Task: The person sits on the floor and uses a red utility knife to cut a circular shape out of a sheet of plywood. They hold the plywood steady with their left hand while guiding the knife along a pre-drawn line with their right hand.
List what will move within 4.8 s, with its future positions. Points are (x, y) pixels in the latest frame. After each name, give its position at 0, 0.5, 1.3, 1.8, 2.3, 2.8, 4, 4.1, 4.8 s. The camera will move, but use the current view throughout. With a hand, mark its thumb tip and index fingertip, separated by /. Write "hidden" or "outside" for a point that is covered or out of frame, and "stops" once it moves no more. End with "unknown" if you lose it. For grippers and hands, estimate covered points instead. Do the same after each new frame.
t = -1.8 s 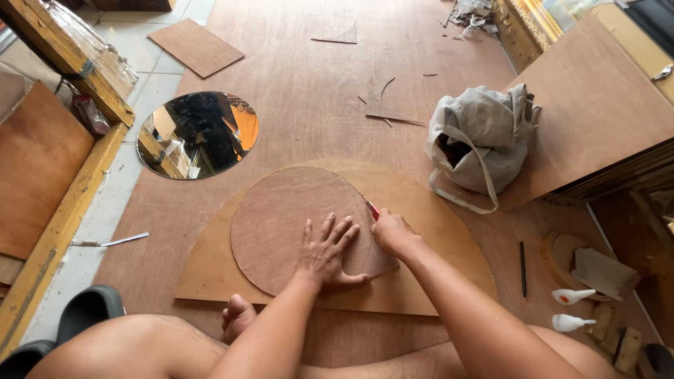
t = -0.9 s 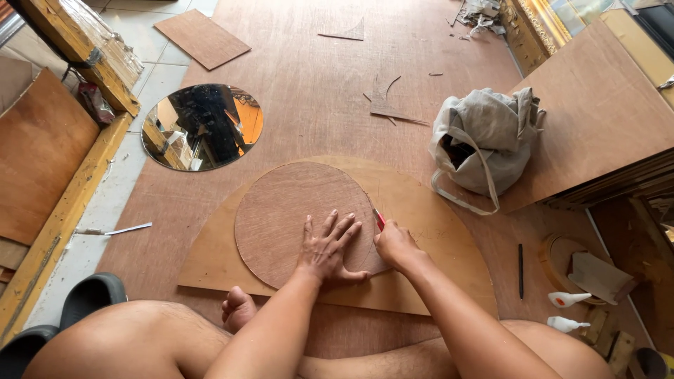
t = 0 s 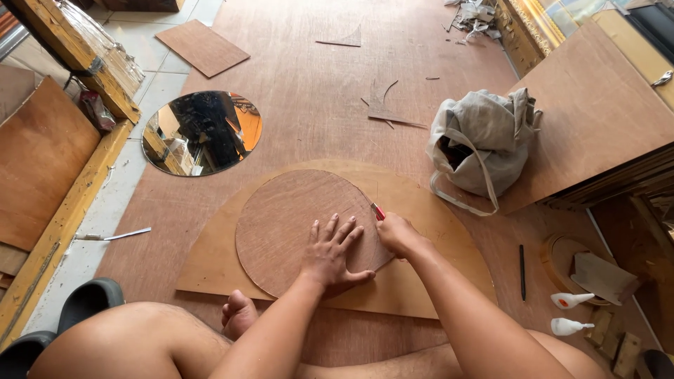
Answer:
round plywood piece: (305, 234) (306, 234) (308, 236) (310, 236) (310, 237) (312, 224) (323, 215) (322, 217) (319, 223)
red utility knife: (378, 213) (379, 220) (382, 217) (385, 224) (386, 224) (416, 227) (394, 214) (394, 217) (393, 221)
left hand: (370, 275)/(361, 229) (370, 276)/(361, 228) (370, 279)/(361, 227) (370, 281)/(363, 230) (372, 279)/(366, 230) (360, 275)/(358, 242) (367, 286)/(372, 226) stops
right hand: (376, 228)/(382, 233) (372, 227)/(392, 234) (386, 229)/(395, 230) (387, 239)/(394, 240) (391, 238)/(396, 236) (405, 237)/(408, 238) (394, 229)/(403, 228) (394, 232)/(405, 231) (394, 235)/(404, 236)

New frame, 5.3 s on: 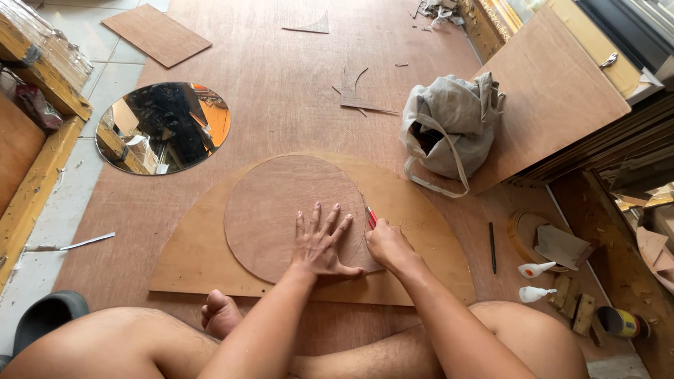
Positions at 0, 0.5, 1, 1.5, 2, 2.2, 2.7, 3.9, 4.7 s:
round plywood piece: (296, 219) (292, 224) (291, 227) (291, 230) (293, 233) (293, 231) (294, 241) (286, 223) (287, 227)
red utility knife: (372, 219) (366, 209) (368, 217) (367, 218) (370, 221) (369, 217) (369, 222) (361, 208) (360, 206)
left hand: (361, 274)/(351, 217) (358, 270)/(352, 221) (360, 268)/(353, 222) (366, 263)/(348, 217) (360, 279)/(354, 229) (360, 271)/(353, 226) (367, 280)/(351, 231) (356, 250)/(339, 209) (357, 257)/(342, 215)
right hand: (374, 233)/(382, 233) (369, 222)/(378, 222) (369, 232)/(378, 232) (368, 234)/(378, 232) (374, 233)/(381, 232) (373, 231)/(381, 230) (378, 237)/(382, 233) (363, 224)/(376, 222) (360, 218)/(367, 221)

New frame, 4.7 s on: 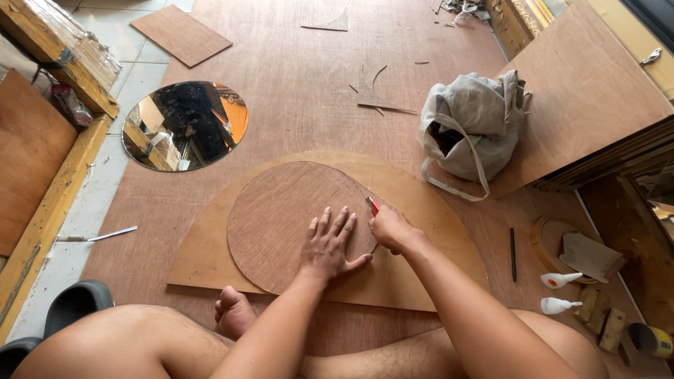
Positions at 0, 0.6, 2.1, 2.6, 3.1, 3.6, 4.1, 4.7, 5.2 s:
round plywood piece: (299, 226) (301, 229) (306, 227) (308, 227) stops
red utility knife: (373, 207) (376, 217) (378, 207) (383, 218) (383, 213) (388, 228) (391, 237) (390, 225) (394, 243)
left hand: (368, 259)/(354, 216) (369, 258)/(354, 216) (367, 264)/(358, 220) (367, 263)/(359, 220) (371, 273)/(366, 231) (372, 272)/(367, 232) (373, 272)/(368, 232) (376, 266)/(369, 227) (376, 261)/(368, 223)
right hand: (372, 220)/(379, 223) (376, 231)/(384, 230) (383, 225)/(391, 219) (385, 235)/(395, 230) (385, 229)/(397, 224) (391, 245)/(404, 242) (393, 252)/(403, 250) (392, 243)/(404, 239) (393, 254)/(405, 255)

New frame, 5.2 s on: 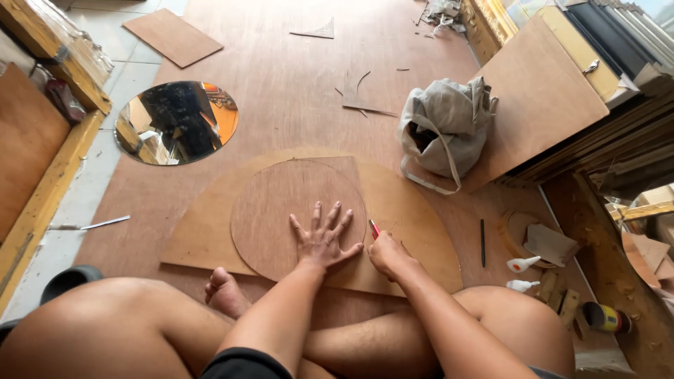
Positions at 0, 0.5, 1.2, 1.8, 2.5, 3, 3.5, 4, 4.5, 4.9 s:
round plywood piece: (299, 219) (291, 208) (292, 198) (291, 198) (292, 206) (298, 212) (300, 216) stops
red utility knife: (374, 230) (386, 207) (358, 178) (353, 177) (358, 190) (366, 205) (365, 194) (370, 211) (369, 199) (372, 207)
left hand: (357, 247)/(350, 214) (329, 256)/(326, 231) (327, 256)/(334, 215) (328, 251)/(334, 211) (337, 255)/(338, 215) (343, 256)/(344, 216) (351, 257)/(349, 221) stops
right hand: (372, 238)/(384, 241) (379, 220)/(379, 222) (359, 186)/(363, 190) (356, 187)/(362, 188) (363, 199)/(371, 199) (365, 217)/(376, 218) (369, 206)/(377, 205) (372, 223)/(378, 225) (372, 212)/(380, 210) (375, 223)/(380, 224)

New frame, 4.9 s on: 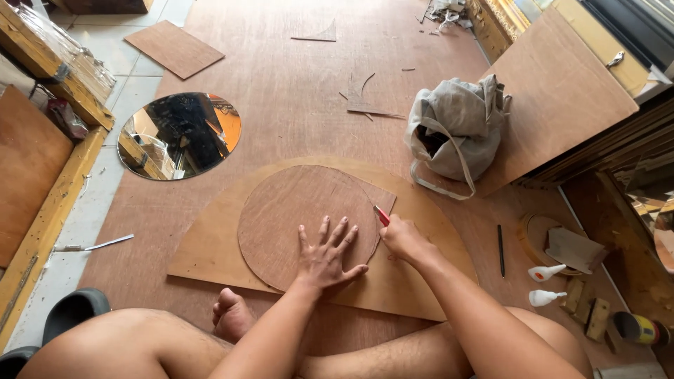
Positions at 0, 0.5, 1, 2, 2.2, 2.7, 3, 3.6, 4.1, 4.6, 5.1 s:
round plywood piece: (309, 228) (313, 227) (315, 229) (314, 228) (313, 228) (315, 230) (313, 229) (313, 229) (309, 224) (301, 212) (317, 205)
red utility knife: (381, 216) (384, 214) (384, 210) (386, 222) (386, 228) (389, 229) (387, 234) (386, 244) (413, 239) (412, 212) (406, 210)
left hand: (363, 268)/(358, 229) (366, 265)/(359, 226) (371, 269)/(366, 231) (370, 263)/(364, 229) (370, 263)/(364, 229) (370, 266)/(367, 233) (368, 265)/(367, 233) (369, 264)/(368, 234) (351, 279)/(355, 239) (342, 272)/(343, 224) (356, 252)/(372, 223)
right hand: (384, 233)/(390, 233) (386, 231)/(395, 230) (389, 226)/(398, 224) (379, 238)/(396, 236) (380, 245)/(394, 244) (389, 245)/(396, 245) (382, 251)/(397, 249) (373, 263)/(391, 261) (406, 251)/(403, 258) (393, 221)/(400, 214) (392, 207)/(394, 206)

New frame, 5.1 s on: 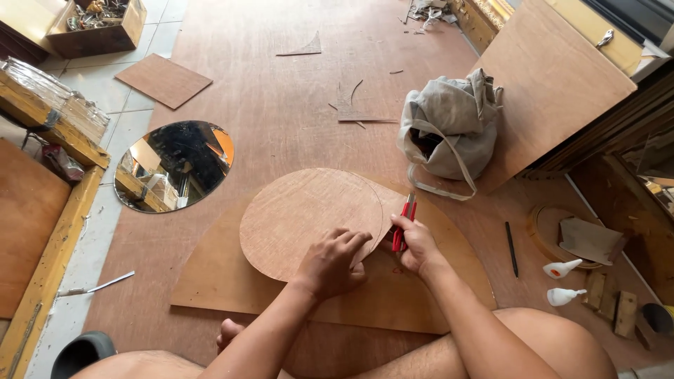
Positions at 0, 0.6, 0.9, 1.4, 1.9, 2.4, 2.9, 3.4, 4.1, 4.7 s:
round plywood piece: (312, 224) (310, 227) (310, 229) (309, 231) (308, 242) (296, 245) (294, 249) (291, 250) (282, 238) (283, 246)
red utility knife: (405, 218) (407, 215) (403, 212) (416, 204) (402, 209) (378, 227) (370, 239) (399, 234) (391, 222) (378, 221)
curved plywood corner offcut: hidden (392, 209) (390, 220) (400, 223) (411, 204) (403, 205) stops
left hand: (355, 270)/(369, 238) (352, 275)/(369, 247) (349, 280)/(369, 257) (342, 284)/(364, 258) (353, 269)/(360, 239) (353, 269)/(357, 237) (355, 266)/(351, 231) (344, 278)/(346, 232) (356, 258)/(338, 222) (343, 237)/(336, 209)
right hand: (390, 217)/(392, 215) (388, 220)/(394, 219) (384, 224)/(399, 225) (406, 212)/(414, 213) (393, 214)/(400, 215) (379, 237)/(381, 237) (372, 255)/(380, 256) (393, 245)/(398, 249) (376, 228)/(383, 224) (373, 229)/(373, 233)

